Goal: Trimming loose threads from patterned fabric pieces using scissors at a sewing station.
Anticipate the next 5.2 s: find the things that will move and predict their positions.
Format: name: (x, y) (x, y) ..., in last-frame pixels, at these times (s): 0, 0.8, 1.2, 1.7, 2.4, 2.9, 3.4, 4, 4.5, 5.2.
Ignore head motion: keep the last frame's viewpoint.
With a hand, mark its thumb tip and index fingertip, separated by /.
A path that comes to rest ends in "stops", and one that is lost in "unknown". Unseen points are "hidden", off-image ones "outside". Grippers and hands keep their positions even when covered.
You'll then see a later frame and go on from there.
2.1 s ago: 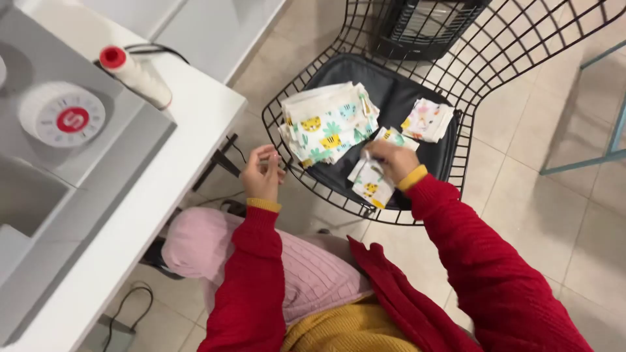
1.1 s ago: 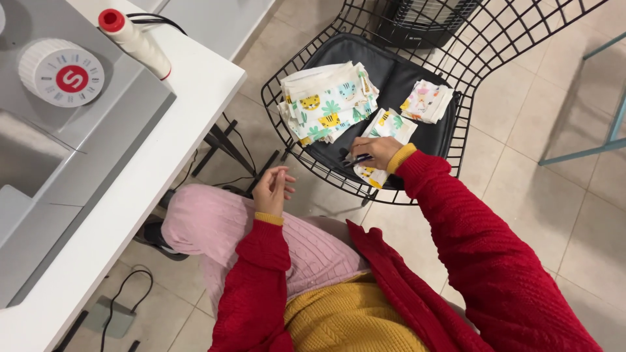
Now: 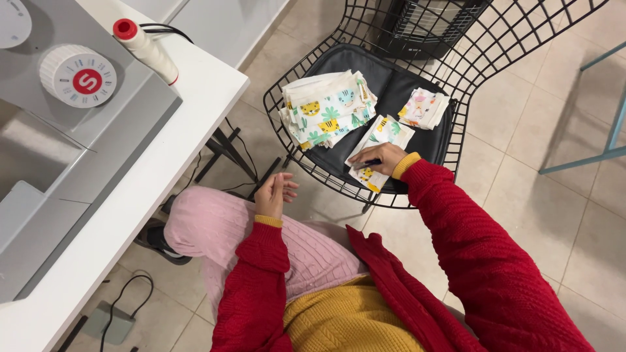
dark blue thread snips: (370, 163) (403, 150) (407, 166) (410, 179) (387, 219) (387, 220) (390, 220) (393, 223) stops
green and yellow jungle-print fabric piece: (379, 150) (371, 162) (389, 242) (372, 298) (381, 290) (386, 287) (396, 297) (392, 304) (392, 310) (394, 292)
left hand: (278, 174)/(291, 176) (367, 193)/(345, 140) (357, 206)/(351, 195) (349, 217)/(355, 212) (353, 220)/(357, 210) (355, 222)/(359, 211) (361, 224)/(364, 210) (359, 226)/(360, 211) stops
right hand: (368, 172)/(351, 164) (391, 153)/(390, 143) (392, 167)/(392, 159) (417, 185)/(408, 184) (376, 234)/(385, 216) (373, 235)/(385, 219) (377, 234)/(386, 219) (379, 239)/(389, 223) stops

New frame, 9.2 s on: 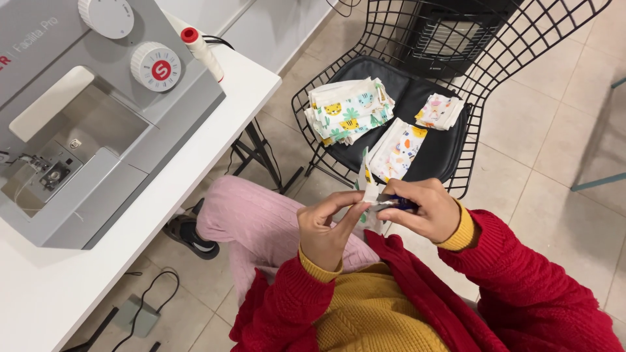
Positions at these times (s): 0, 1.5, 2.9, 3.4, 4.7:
dark blue thread snips: (394, 202) (395, 204) (435, 190) (387, 205) (395, 182)
green and yellow jungle-print fabric piece: (370, 196) (369, 193) (365, 198) (359, 218) (361, 220)
left hand: (366, 206)/(363, 194) (367, 207)/(365, 198) (335, 198)/(334, 191) (363, 210)/(356, 200) (360, 207)/(356, 201)
right hand: (380, 216)/(387, 204) (382, 215)/(386, 206) (416, 184)/(420, 173) (371, 212)/(363, 198) (388, 189)/(378, 181)

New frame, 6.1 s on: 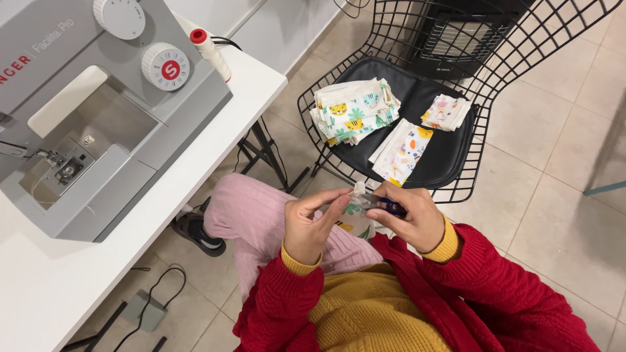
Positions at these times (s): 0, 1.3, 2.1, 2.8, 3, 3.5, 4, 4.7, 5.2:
dark blue thread snips: (381, 203) (382, 206) (383, 207) (384, 208) (385, 209) (385, 210) (398, 196) (393, 172) (390, 104)
green and yellow jungle-print fabric piece: (356, 209) (357, 209) (358, 217) (361, 215) (361, 215) (362, 215) (363, 226) (339, 180) (346, 117)
left hand: (346, 200)/(349, 189) (355, 207)/(351, 198) (355, 210)/(352, 200) (357, 211)/(355, 201) (358, 211)/(356, 201) (358, 214)/(356, 204) (363, 215)/(360, 207) (308, 153)/(305, 149) (311, 132)/(306, 129)
right hand: (368, 214)/(377, 206) (367, 217)/(372, 209) (371, 214)/(373, 215) (371, 215)/(374, 213) (371, 214)/(375, 215) (371, 216)/(376, 216) (378, 211)/(368, 198) (378, 182)/(378, 177) (379, 106)/(384, 96)

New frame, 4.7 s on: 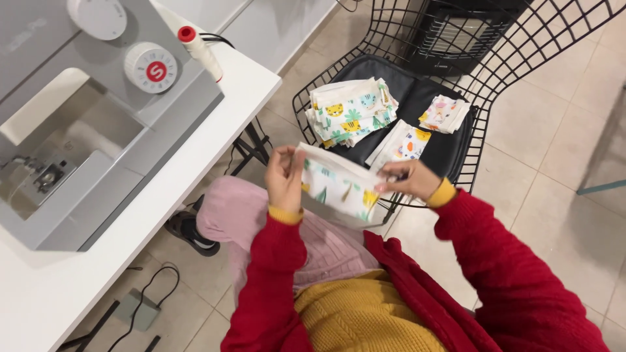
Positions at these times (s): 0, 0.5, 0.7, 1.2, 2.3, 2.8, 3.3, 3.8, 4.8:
dark blue thread snips: (394, 177) (391, 104) (381, 162) (376, 162) (386, 193) (391, 198) (377, 210) (390, 192) (366, 206)
green and yellow jungle-print fabric piece: (338, 186) (347, 115) (353, 113) stops
pink and orange patterned fabric piece: (402, 148) (402, 148) (402, 148) (395, 148) (354, 223) (351, 241) (340, 224) (327, 212) (347, 220)
left hand: (306, 156)/(303, 152) (310, 132)/(304, 128) (303, 144)/(297, 141) (302, 154)/(298, 153) (357, 192)/(354, 189) (354, 206)/(353, 201) (338, 194)/(341, 189) (322, 186)/(328, 182) (347, 204)/(349, 195)
right hand: (378, 188)/(378, 181) (381, 106)/(386, 95) (381, 168)/(372, 159) (373, 173)/(366, 161) (368, 191)/(376, 187) (370, 197)/(371, 192) (362, 220)/(362, 209) (374, 197)/(386, 196) (358, 211)/(359, 216)

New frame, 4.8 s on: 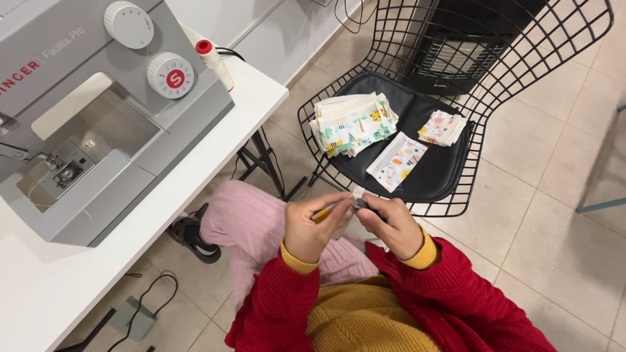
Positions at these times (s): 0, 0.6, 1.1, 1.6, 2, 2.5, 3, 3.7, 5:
dark blue thread snips: (367, 206) (364, 205) (364, 205) (365, 204) (365, 204) (402, 196) (394, 196) (396, 194) (431, 172)
pink and orange patterned fabric piece: (348, 209) (352, 207) (354, 209) (357, 205) (359, 204) (354, 222) (352, 231) (352, 225) (361, 188)
left hand: (348, 204)/(351, 196) (353, 207)/(353, 196) (353, 207)/(354, 198) (356, 206)/(356, 196) (357, 207)/(356, 196) (356, 210)/(359, 205) (366, 214)/(357, 198) (361, 216)/(349, 190) (310, 192)/(308, 186)
right hand: (359, 211)/(360, 217) (368, 206)/(370, 227) (367, 210)/(364, 224) (371, 206)/(376, 229) (372, 205)/(375, 230) (382, 205)/(378, 188) (378, 204)/(371, 203) (382, 205)/(375, 203) (410, 170)/(409, 164)

